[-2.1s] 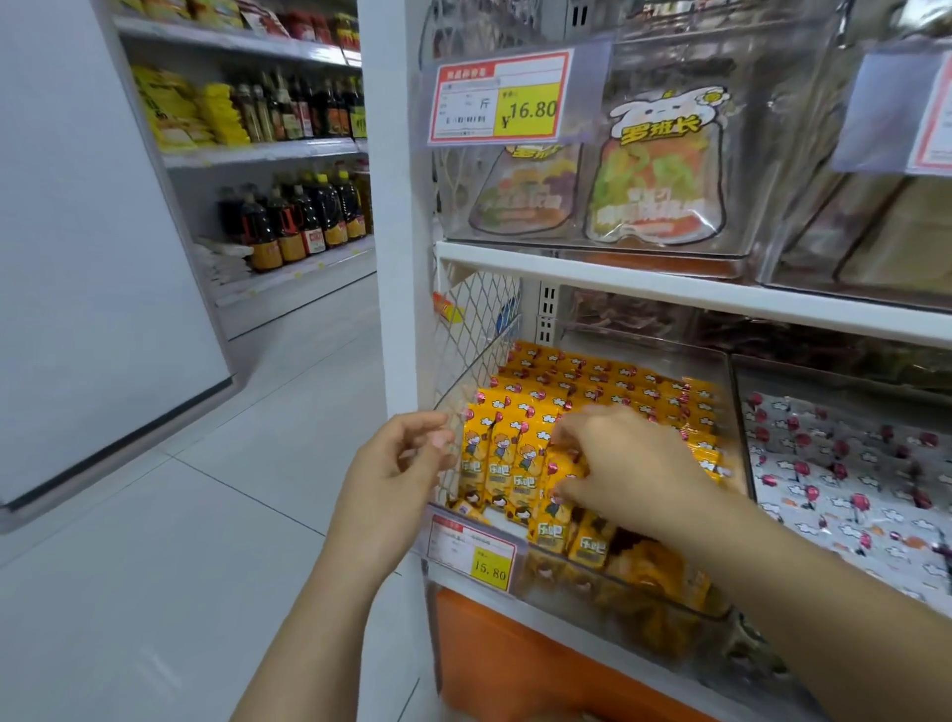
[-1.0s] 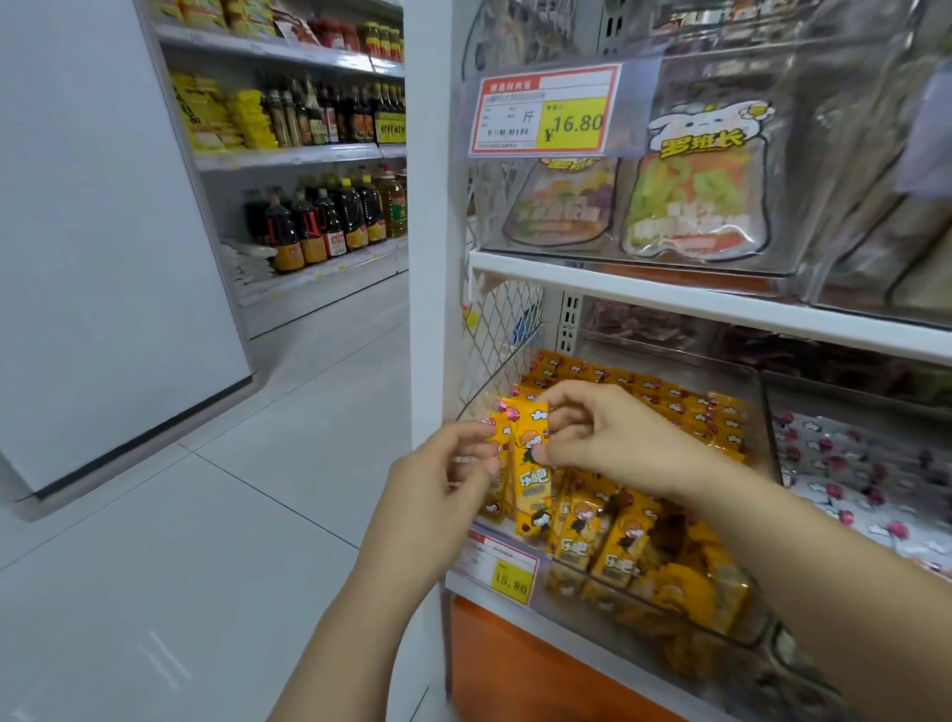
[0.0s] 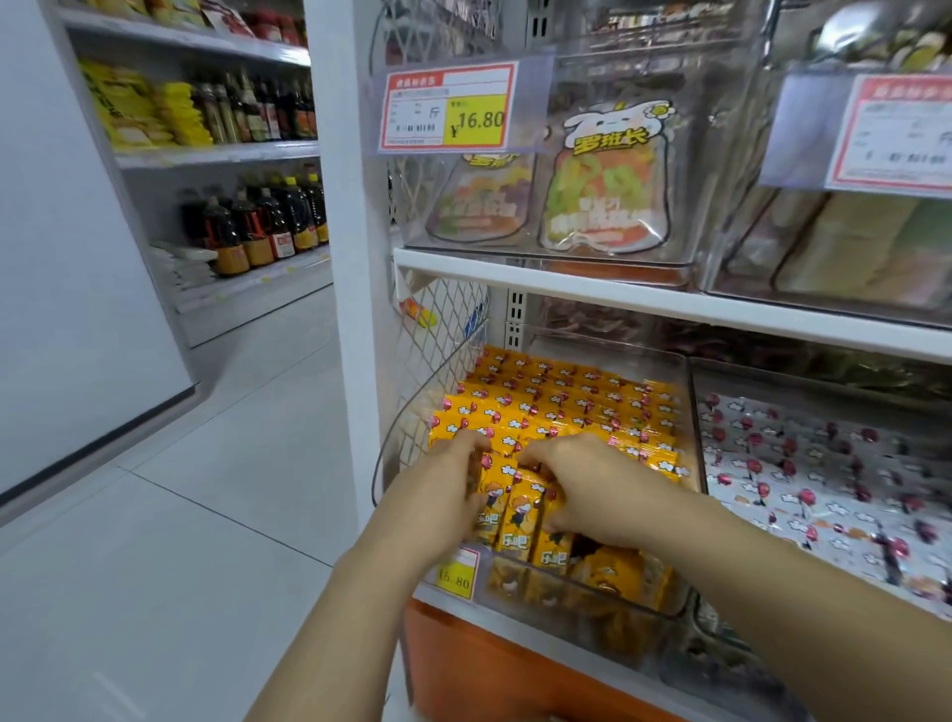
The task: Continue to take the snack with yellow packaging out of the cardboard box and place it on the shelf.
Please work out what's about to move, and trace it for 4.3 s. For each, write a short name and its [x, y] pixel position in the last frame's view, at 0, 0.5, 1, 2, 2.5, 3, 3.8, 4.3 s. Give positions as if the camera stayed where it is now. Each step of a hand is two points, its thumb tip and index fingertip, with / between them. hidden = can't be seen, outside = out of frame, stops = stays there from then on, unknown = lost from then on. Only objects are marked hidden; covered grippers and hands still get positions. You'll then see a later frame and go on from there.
yellow snack packet: [492, 497] [467, 495] [455, 497] [518, 511] hidden hidden hidden hidden
yellow snack packet: [555, 536] [494, 505] [483, 500] [542, 516] [542, 516] [542, 516] [542, 516] hidden
yellow snack packet: hidden hidden hidden [592, 584] [552, 579] [549, 479] [547, 454] [530, 509]
left hand: [488, 485]/[494, 431] [451, 471]/[474, 440] [432, 463]/[463, 426] [494, 482]/[529, 467] [485, 480]/[519, 465] [522, 480]/[534, 457] [522, 456]/[511, 389] [475, 477]/[506, 462]
right hand: [538, 519]/[509, 451] [481, 505]/[484, 459] [475, 475]/[466, 420] [598, 564]/[572, 553] [546, 568]/[525, 547] [547, 495]/[524, 450] [553, 481]/[545, 406] [513, 511]/[528, 467]

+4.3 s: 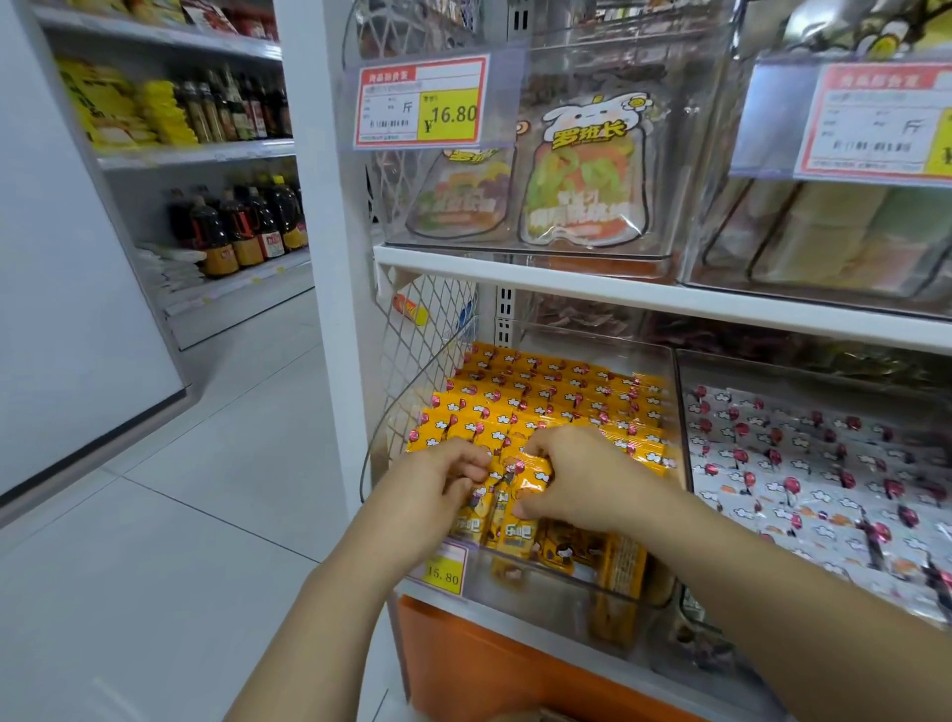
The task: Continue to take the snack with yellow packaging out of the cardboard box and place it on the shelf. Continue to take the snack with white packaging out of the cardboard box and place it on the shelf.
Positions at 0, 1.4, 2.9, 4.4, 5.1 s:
yellow snack packet: [620, 587] [618, 532] [660, 553] hidden hidden
left hand: [464, 473]/[494, 457] [574, 538]/[608, 472] [609, 500]/[628, 438] outside outside
right hand: [502, 505]/[517, 462] [644, 473]/[620, 448] [710, 541]/[681, 504] outside outside

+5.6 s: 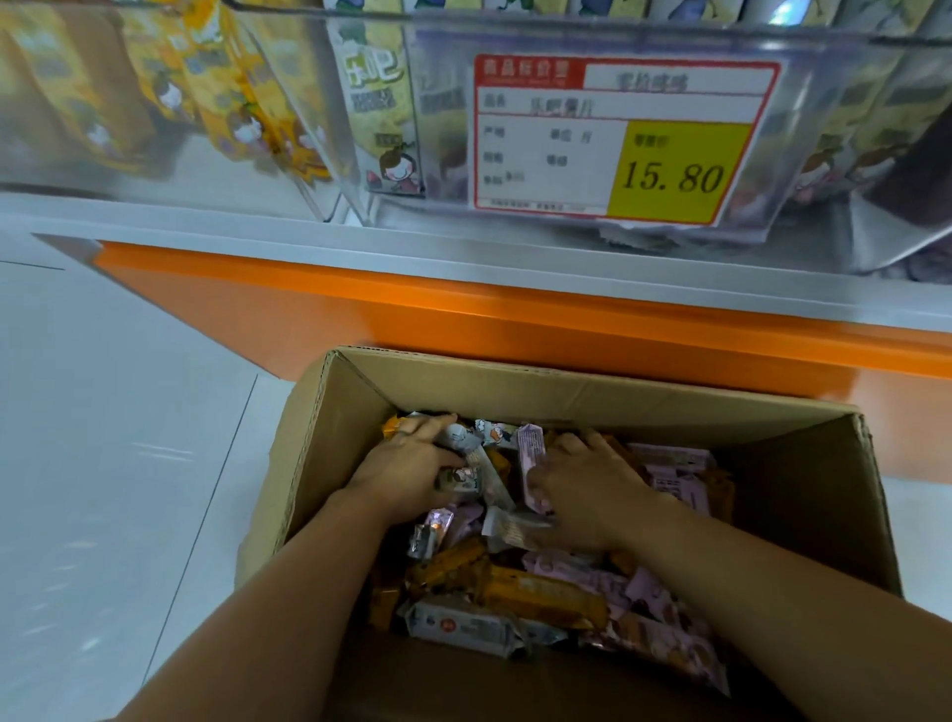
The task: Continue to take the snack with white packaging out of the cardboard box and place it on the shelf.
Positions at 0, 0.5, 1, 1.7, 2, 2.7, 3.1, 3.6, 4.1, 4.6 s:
bunch of white snack packets: [476, 469] [478, 471] [456, 458] [454, 490] [459, 482] [513, 573] hidden outside outside hidden
left hand: [462, 489]/[470, 454] [462, 469]/[469, 439] [441, 461]/[436, 456] [433, 470]/[434, 454] [441, 471]/[440, 447] [504, 667]/[453, 426] unknown
right hand: [523, 533]/[525, 471] [524, 552]/[529, 509] [465, 463]/[471, 458] [445, 494]/[445, 464] [447, 479]/[460, 442] [470, 672]/[501, 399] unknown

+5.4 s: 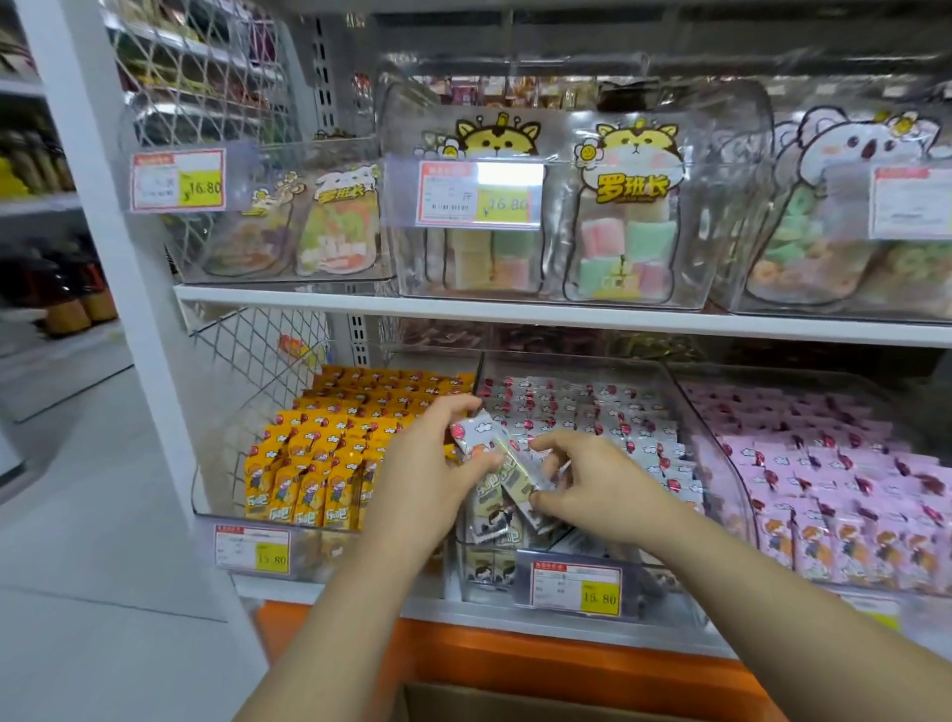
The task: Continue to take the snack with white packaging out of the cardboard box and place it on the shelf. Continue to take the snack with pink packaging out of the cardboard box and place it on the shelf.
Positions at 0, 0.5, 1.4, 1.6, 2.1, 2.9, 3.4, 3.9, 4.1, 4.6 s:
bunch of white snack packets: [503, 476] [505, 501] [561, 524] [560, 519] [561, 515] [607, 510] [630, 509] [567, 524] [568, 530] [584, 530]
left hand: [506, 449]/[484, 392] [508, 486]/[498, 407] [517, 487]/[538, 446] [544, 489]/[559, 445] [519, 502]/[519, 479] [569, 505]/[574, 487] [552, 491]/[545, 469] [554, 501]/[557, 461] [546, 497]/[559, 452] [547, 692]/[564, 655]
right hand: [526, 490]/[518, 437] [518, 531]/[526, 481] [599, 521]/[575, 508] [553, 491]/[553, 502] [556, 471]/[558, 472] [603, 502]/[597, 461] [619, 479]/[624, 460] [559, 518]/[572, 504] [571, 512]/[558, 490] outside/[601, 708]

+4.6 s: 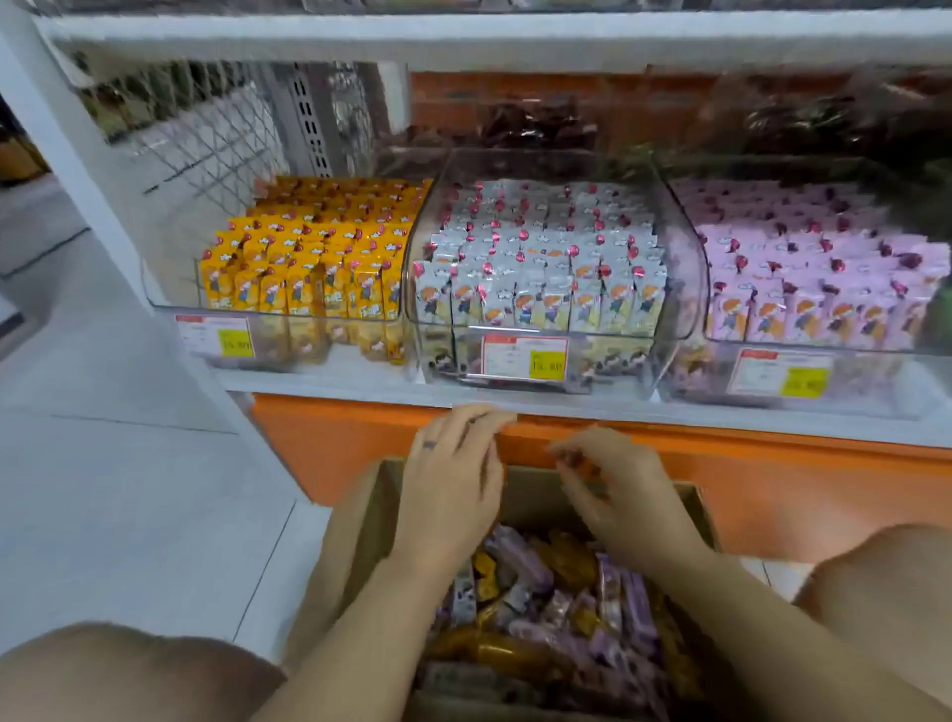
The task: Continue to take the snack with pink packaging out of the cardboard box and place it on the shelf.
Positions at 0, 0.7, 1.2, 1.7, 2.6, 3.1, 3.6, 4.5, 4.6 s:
bunch of pink snack packets: [580, 643] [580, 643] [589, 651] [561, 637] [578, 580] [571, 573] [575, 573] [578, 581] [582, 569]
yellow snack packet: [503, 654] [503, 654] [528, 625] [496, 545] [489, 533] stops
left hand: [492, 440]/[511, 416] [472, 578]/[479, 576] [507, 629]/[510, 612] [492, 565]/[491, 542] [544, 556]/[527, 544] [551, 539]/[519, 540] [551, 529]/[515, 529] [562, 545]/[526, 503] [567, 530]/[529, 486]
right hand: [558, 465]/[540, 451] [570, 582]/[573, 565] [608, 685]/[574, 607] [587, 699]/[553, 610] [612, 578]/[618, 539] [589, 582]/[609, 550] [580, 586]/[592, 549] [597, 615]/[601, 580] [603, 601]/[607, 563]

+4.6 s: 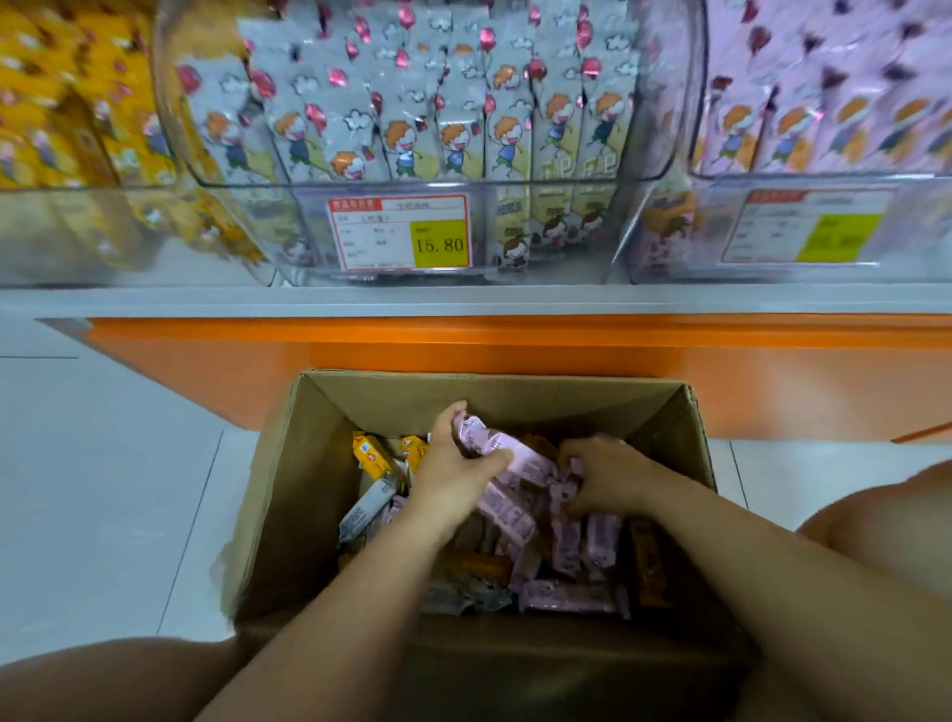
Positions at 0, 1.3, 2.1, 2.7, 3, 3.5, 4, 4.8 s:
bunch of pink snack packets: [528, 488] outside outside outside outside outside [895, 0] outside
right hand: [556, 513]/[561, 471] outside outside outside outside outside outside outside

